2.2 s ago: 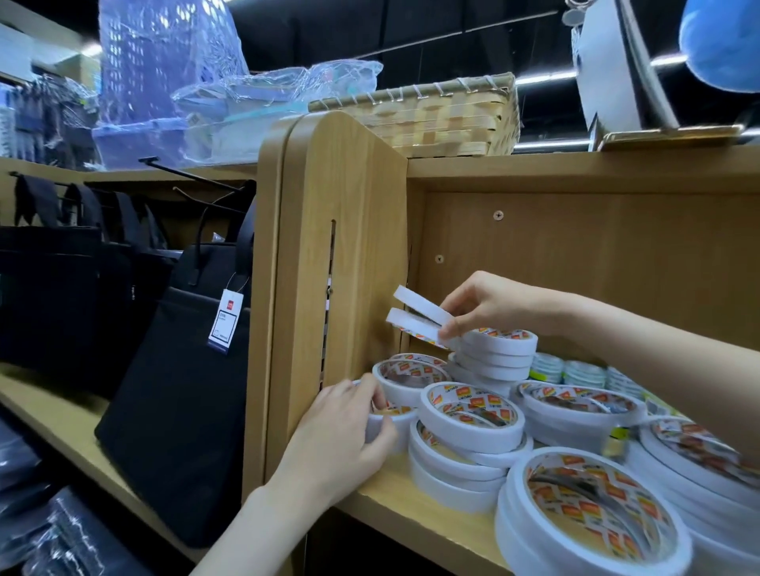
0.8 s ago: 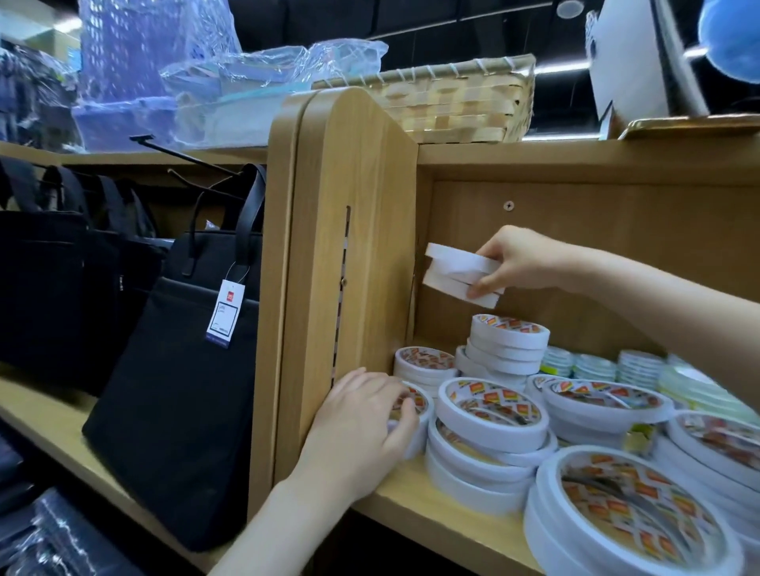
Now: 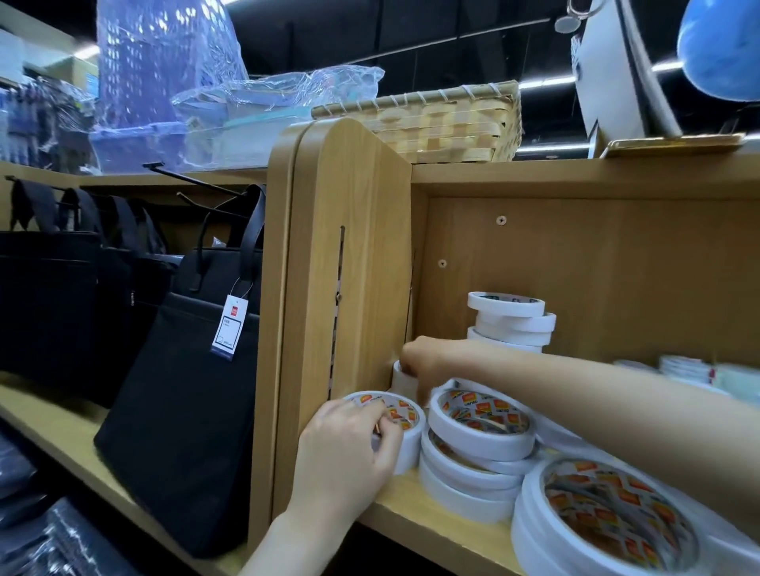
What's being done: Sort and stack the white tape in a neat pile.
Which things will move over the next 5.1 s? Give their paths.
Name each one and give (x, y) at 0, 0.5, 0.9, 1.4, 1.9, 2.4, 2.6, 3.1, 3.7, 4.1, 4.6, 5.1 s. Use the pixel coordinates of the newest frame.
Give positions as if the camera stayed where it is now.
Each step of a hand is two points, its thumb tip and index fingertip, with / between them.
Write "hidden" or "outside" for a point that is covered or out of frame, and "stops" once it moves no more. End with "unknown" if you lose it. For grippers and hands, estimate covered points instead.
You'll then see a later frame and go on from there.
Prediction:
bunch of thin white tape rolls: (406, 378) (416, 364) (469, 342) (515, 401) (508, 395) (511, 399) (479, 355) (396, 379) (400, 416) (405, 414) stops
wide white tape roll: (389, 428) (403, 449) (397, 507) (412, 464) (423, 406) (435, 407) stops
white tape roll: (482, 420) (482, 420) (482, 420) (482, 420) (482, 420) (482, 420) (482, 420) (482, 420) (482, 420) (481, 410) (405, 362) (419, 366)
left hand: (384, 420)/(386, 444) (387, 414)/(393, 412) (356, 404)/(378, 398) (386, 418)/(394, 386) (406, 426)/(420, 394) (401, 414)/(405, 376) (377, 420)/(389, 380) (372, 419)/(365, 353) (393, 419)/(406, 382) (395, 405)/(404, 371) (404, 404)/(407, 373) (402, 403)/(394, 403)
right hand: (415, 400)/(424, 385) (415, 369)/(415, 358) (484, 351)/(462, 329) (525, 412)/(508, 394) (520, 412)/(500, 387) (534, 419)/(510, 398) (498, 372)/(485, 356) (389, 379)/(401, 367) (471, 451)/(483, 440) (500, 442)/(507, 432) (408, 378)/(397, 349) (429, 370)/(423, 365)

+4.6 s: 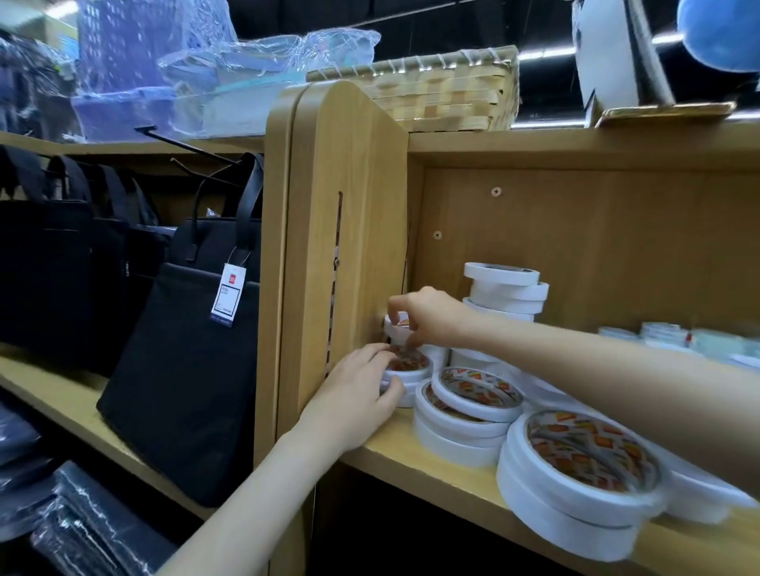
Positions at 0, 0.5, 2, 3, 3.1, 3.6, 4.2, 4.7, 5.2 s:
pair of white tape rolls: (505, 283) (505, 283) (429, 272) (426, 317) stops
white tape roll: (400, 329) (413, 333) (422, 335) stops
white tape roll: (505, 306) (505, 306) (505, 306) (513, 302) (508, 300) (489, 283) (430, 297) stops
white tape roll: hidden hidden (497, 317) (497, 317) (497, 317) (497, 317) (470, 262) (490, 308) (498, 311)
left hand: (399, 366)/(402, 338) (397, 364)/(390, 366) (407, 368)/(399, 342) (408, 367)/(399, 342) (407, 367)/(398, 340) (408, 367)/(399, 342) (408, 367)/(399, 346) stops
right hand: (403, 343)/(393, 317) (424, 337)/(417, 332) (437, 285)/(441, 279) (480, 296)/(483, 287) (508, 318)/(499, 301) (491, 296)/(490, 285) (471, 275)/(471, 270) (504, 338)/(506, 312) (508, 325)/(518, 310)

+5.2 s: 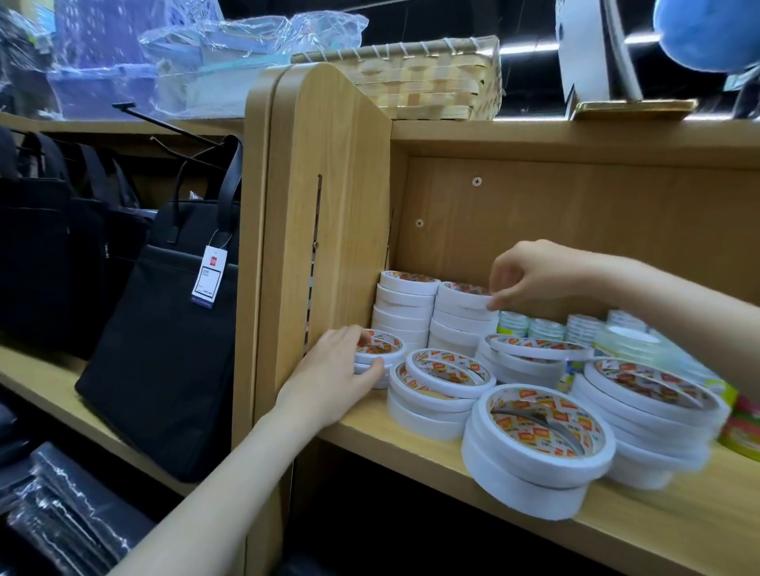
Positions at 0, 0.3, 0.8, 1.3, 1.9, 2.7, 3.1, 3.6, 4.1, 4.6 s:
thin white tape roll: (538, 347) (530, 348) (512, 341) (473, 300) (427, 276) (523, 355) (524, 355) (525, 356) (527, 356) hidden
small stack of white tape rolls: (442, 380) (442, 380) (442, 380) (442, 380) (442, 380) (442, 380) (421, 383) (430, 379) (520, 321) (518, 338)
left hand: (383, 350)/(375, 331) (383, 350)/(373, 334) (382, 351)/(372, 335) (342, 368)/(347, 333) (344, 367)/(337, 321) (378, 366)/(376, 358) (375, 357)/(366, 366) (366, 358)/(354, 369) (367, 358)/(358, 370) (367, 366)/(363, 359)
right hand: (480, 309)/(491, 296) (521, 352)/(533, 346) (521, 376)/(532, 360) (489, 326)/(502, 318) (437, 307)/(457, 301) (506, 364)/(520, 357) (423, 423)/(441, 394) (432, 418)/(455, 402) (519, 347)/(539, 334) (434, 431)/(429, 418)

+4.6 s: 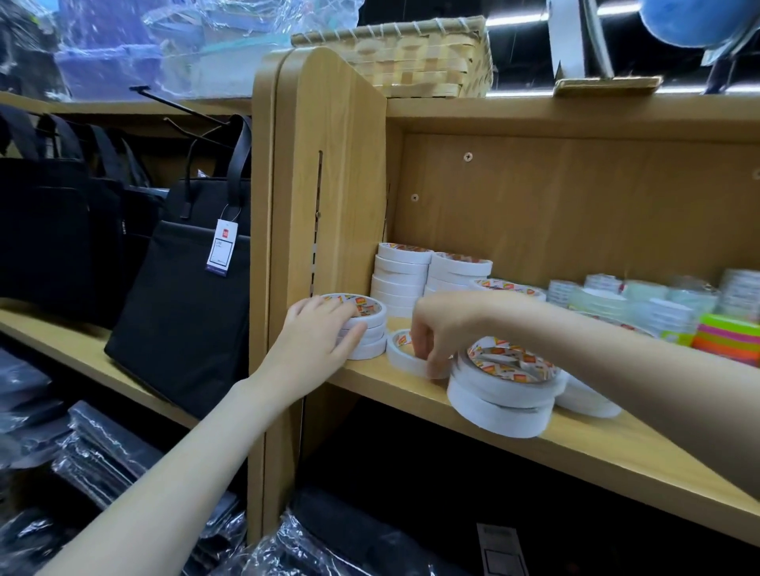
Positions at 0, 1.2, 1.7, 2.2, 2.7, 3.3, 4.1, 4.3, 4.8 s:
white tape roll: (412, 354) (400, 243) (392, 244) (392, 242) (404, 242) stops
right hand: (422, 374)/(419, 364) (401, 248)/(411, 229) (398, 291)/(398, 231) (404, 306)/(377, 226) (406, 282)/(410, 211) (413, 253)/(426, 243) (394, 258)/(407, 259) (393, 263)/(403, 244) (394, 282)/(395, 219)

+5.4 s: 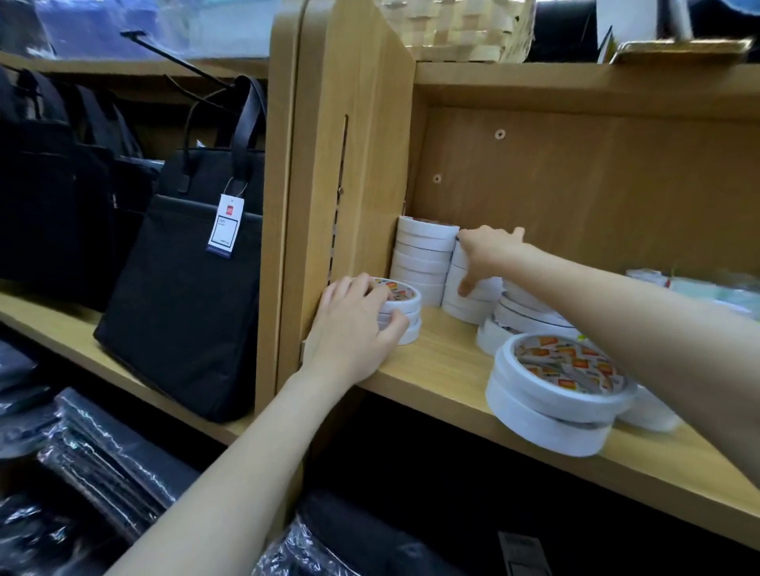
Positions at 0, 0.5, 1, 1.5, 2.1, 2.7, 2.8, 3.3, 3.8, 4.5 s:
bunch of thin white tape rolls: (395, 308) (395, 308) (395, 308) (382, 310) (396, 307) (406, 310) (406, 312) (397, 319) (392, 328) (391, 330)
white tape roll: (473, 255) (469, 262) (492, 253) stops
stack of large white tape rolls: (558, 391) (558, 391) (558, 391) (558, 391) (558, 391) (558, 391) (553, 393) (499, 308) (398, 280) (398, 282)
left hand: (395, 300)/(389, 295) (397, 304)/(391, 292) (400, 304)/(387, 287) (357, 332)/(356, 298) (406, 335)/(364, 282) (410, 317)/(387, 294) (410, 317)/(385, 292) (406, 321)/(382, 296) (387, 329)/(354, 266) (399, 319)/(370, 253)
right hand: (458, 293)/(468, 255) (465, 302)/(467, 232) (491, 265)/(500, 248) (408, 325)/(402, 310) (412, 318)/(417, 306) (568, 386)/(543, 376) (577, 451)/(556, 405) (513, 361)/(560, 328) (411, 309)/(422, 289) (411, 290)/(434, 280)

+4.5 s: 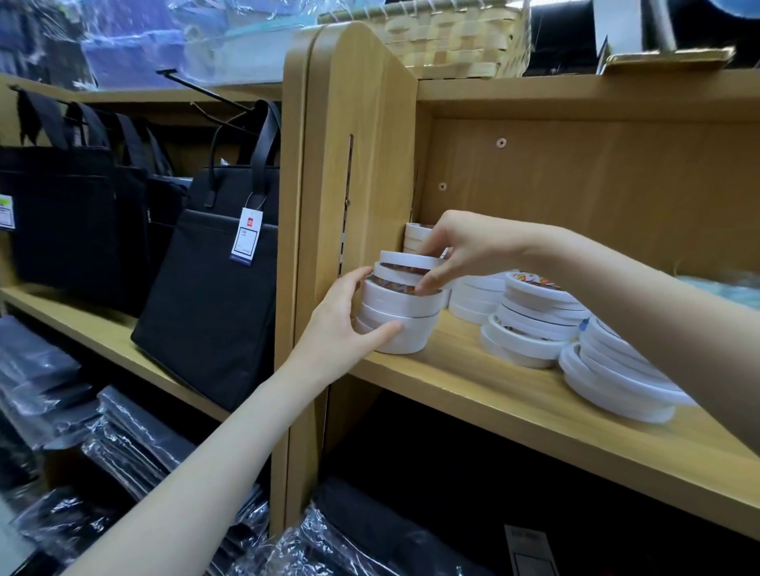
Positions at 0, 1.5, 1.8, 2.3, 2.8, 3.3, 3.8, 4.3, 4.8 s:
thin white tape roll: (540, 284) (540, 284) (540, 284) (540, 284) (547, 286) (406, 262) (398, 260) (399, 262) (413, 263)
left hand: (402, 319)/(375, 259) (414, 324)/(373, 256) (413, 324)/(370, 258) (413, 321)/(363, 249) (416, 320)/(358, 251) (410, 318)/(364, 259) (390, 316)/(359, 263) (384, 321)/(360, 264) (390, 314)/(408, 263)
right hand: (412, 291)/(434, 282) (430, 279)/(430, 273) (437, 291)/(429, 282) (452, 262)/(441, 253) (541, 303)/(535, 288) (422, 290)/(408, 267) (409, 277)/(404, 264) (407, 336)/(423, 270) (428, 336)/(435, 277)

